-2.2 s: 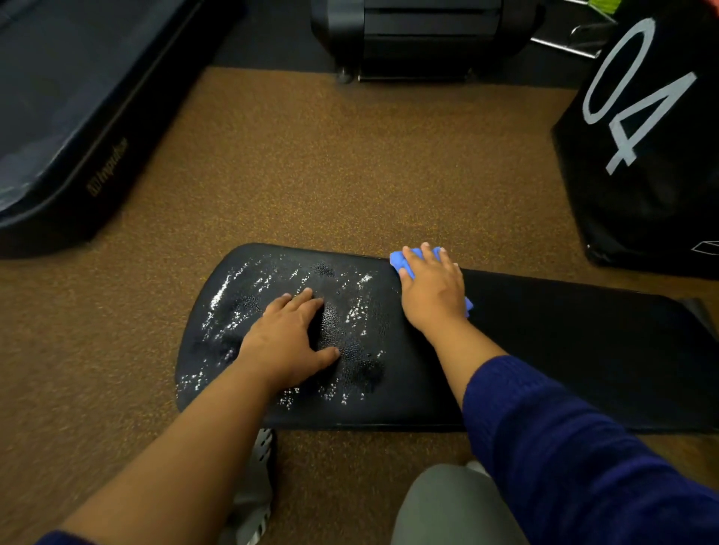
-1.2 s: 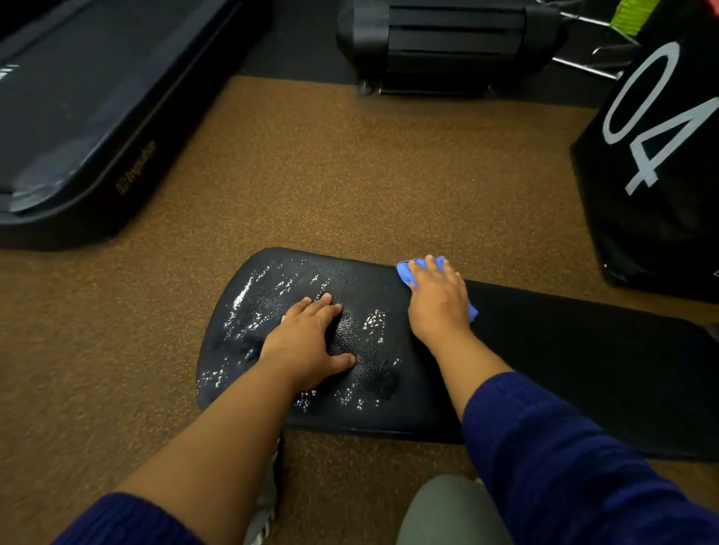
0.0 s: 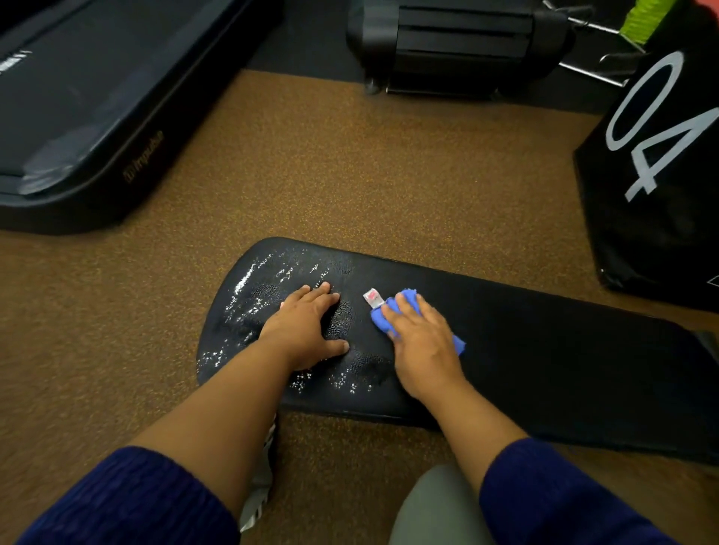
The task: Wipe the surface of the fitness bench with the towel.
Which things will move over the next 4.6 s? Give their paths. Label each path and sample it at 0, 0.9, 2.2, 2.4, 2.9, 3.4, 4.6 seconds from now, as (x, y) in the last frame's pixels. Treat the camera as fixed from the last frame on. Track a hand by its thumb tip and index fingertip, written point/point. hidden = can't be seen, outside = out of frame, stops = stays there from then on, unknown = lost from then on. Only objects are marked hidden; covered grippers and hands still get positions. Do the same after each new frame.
blue towel: (412, 321) (366, 380) (355, 258) (342, 257) (370, 268) (340, 317) (290, 389)
left hand: (349, 344)/(337, 287) (348, 343)/(336, 287) (312, 324)/(288, 273) (306, 329)/(285, 278) (302, 338)/(284, 277) (289, 324)/(284, 279) (291, 316)/(284, 280)
right hand: (393, 333)/(382, 312) (361, 403)/(333, 379) (337, 253)/(338, 230) (340, 263)/(329, 241) (358, 274)/(352, 248) (330, 335)/(312, 315) (288, 408)/(252, 392)

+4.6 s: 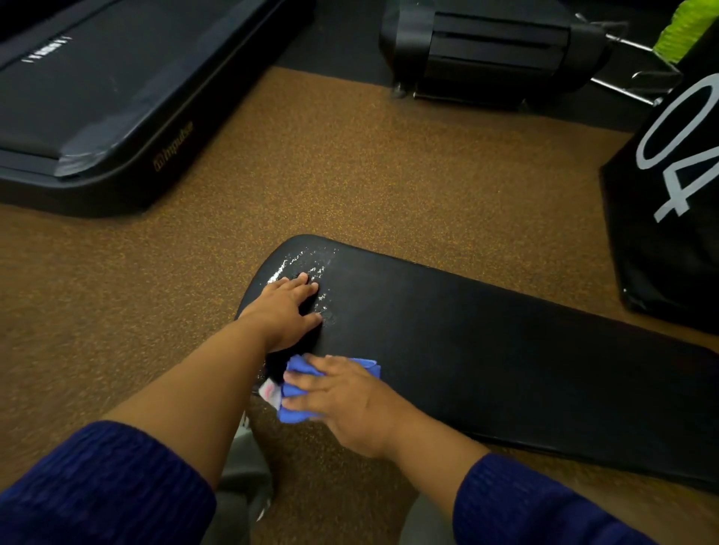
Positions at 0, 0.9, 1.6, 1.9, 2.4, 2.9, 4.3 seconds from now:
blue towel: (320, 387) (398, 408) (374, 278) (383, 271) (333, 248) (336, 264) (307, 361)
left hand: (321, 314)/(315, 277) (319, 320)/(315, 277) (303, 321)/(284, 271) (296, 330)/(258, 279) (295, 331)/(261, 281) (296, 331)/(261, 282) (251, 305)/(262, 283)
right hand: (317, 406)/(282, 387) (410, 431)/(374, 427) (362, 286)/(362, 259) (368, 267)/(371, 244) (331, 252)/(328, 228) (328, 266)/(321, 239) (317, 376)/(280, 363)

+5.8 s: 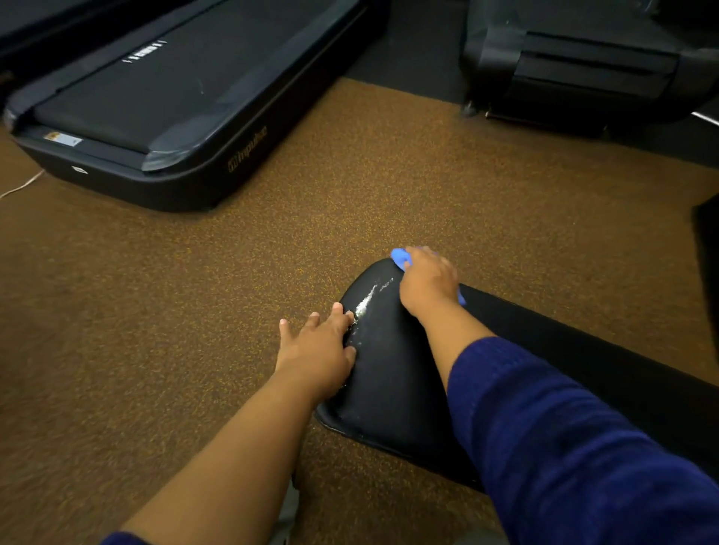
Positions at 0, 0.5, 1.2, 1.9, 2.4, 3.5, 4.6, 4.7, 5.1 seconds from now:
blue towel: (418, 271) (360, 284) (342, 322) (389, 297) (329, 403) (427, 435) (371, 277) (366, 277) (356, 345)
left hand: (352, 343)/(349, 305) (354, 341)/(350, 303) (301, 323)/(306, 296) (319, 331)/(323, 304) (320, 323)/(330, 308) (321, 342)/(331, 324) (319, 328)/(326, 306) (325, 334)/(335, 311) (327, 326)/(333, 304)
right hand: (414, 262)/(411, 252) (348, 275)/(346, 273) (321, 333)/(304, 315) (401, 306)/(370, 293) (328, 432)/(304, 430) (433, 450)/(401, 447) (366, 286)/(352, 268) (373, 291)/(353, 275) (339, 368)/(326, 344)

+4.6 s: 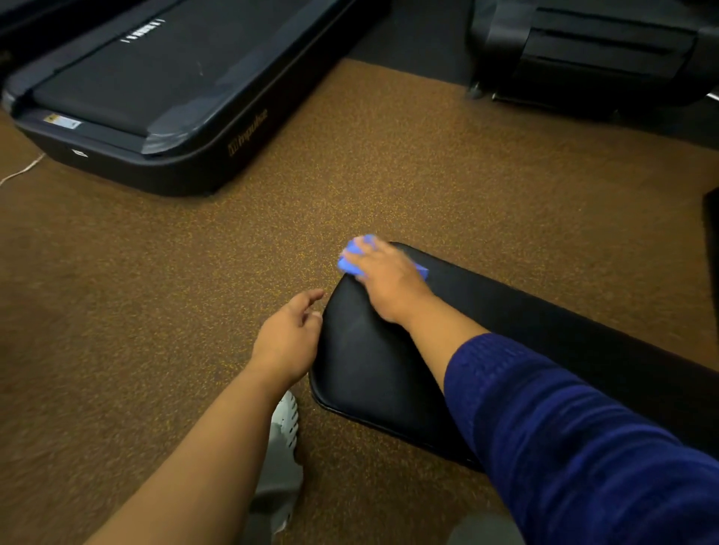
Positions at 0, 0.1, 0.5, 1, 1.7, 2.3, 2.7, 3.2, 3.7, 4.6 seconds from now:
blue towel: (368, 260) (364, 260) (353, 326) (592, 499) (522, 469) (489, 457) outside (631, 436) outside outside
left hand: (316, 310)/(323, 288) (321, 315)/(332, 292) (323, 308)/(329, 285) (439, 385)/(453, 365) (412, 358)/(424, 332) (463, 374)/(473, 341) (572, 419)/(582, 383) (611, 391)/(619, 354) (640, 382)/(644, 351) outside
right hand: (363, 268)/(350, 251) (370, 274)/(350, 258) (335, 349)/(323, 326) (603, 527)/(564, 511) (525, 499)/(495, 484) (489, 489)/(456, 467) outside (578, 436)/(568, 393) outside outside

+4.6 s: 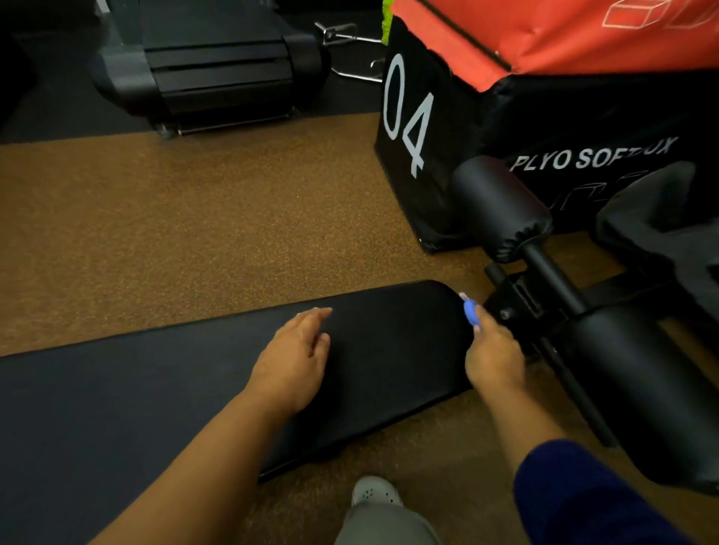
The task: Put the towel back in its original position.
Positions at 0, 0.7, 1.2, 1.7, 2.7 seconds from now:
blue towel: (475, 317) (673, 481) outside outside (717, 376)
left hand: (326, 331)/(329, 302) (636, 415)/(618, 396) outside outside (690, 334)/(708, 316)
right hand: (480, 327)/(483, 305) outside/(639, 382) outside outside outside

